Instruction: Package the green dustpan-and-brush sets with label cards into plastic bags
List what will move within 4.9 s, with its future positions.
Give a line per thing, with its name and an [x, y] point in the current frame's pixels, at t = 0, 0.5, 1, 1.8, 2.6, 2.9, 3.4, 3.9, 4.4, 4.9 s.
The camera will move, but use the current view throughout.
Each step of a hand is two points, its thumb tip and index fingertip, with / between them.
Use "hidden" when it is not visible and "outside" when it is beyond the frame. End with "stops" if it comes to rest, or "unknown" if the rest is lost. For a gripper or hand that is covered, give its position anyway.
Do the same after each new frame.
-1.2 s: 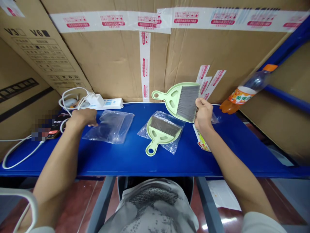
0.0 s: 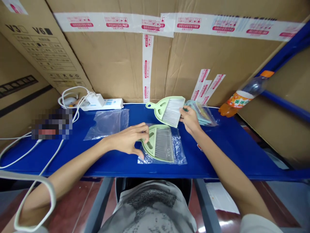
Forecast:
green dustpan-and-brush set: [168, 111] [159, 113] hidden hidden hidden [150, 116] stops
green dustpan-and-brush set: [158, 142] [152, 150] [149, 115] [151, 118] [157, 113] [163, 109] [170, 102] [167, 106] stops
clear plastic bag: [163, 144] [153, 155] [155, 118] [157, 120] [155, 113] [140, 99] [109, 123] [111, 122] stops
left hand: [146, 157]/[144, 145] [135, 145]/[147, 134] [135, 123]/[136, 107] [132, 122]/[138, 106] [141, 117]/[140, 117] [124, 105]/[123, 105] [95, 129]/[86, 118] [102, 139]/[109, 122] [104, 134]/[111, 117] [142, 107]/[140, 91]
right hand: [176, 106]/[180, 108] [166, 110]/[167, 111] unknown

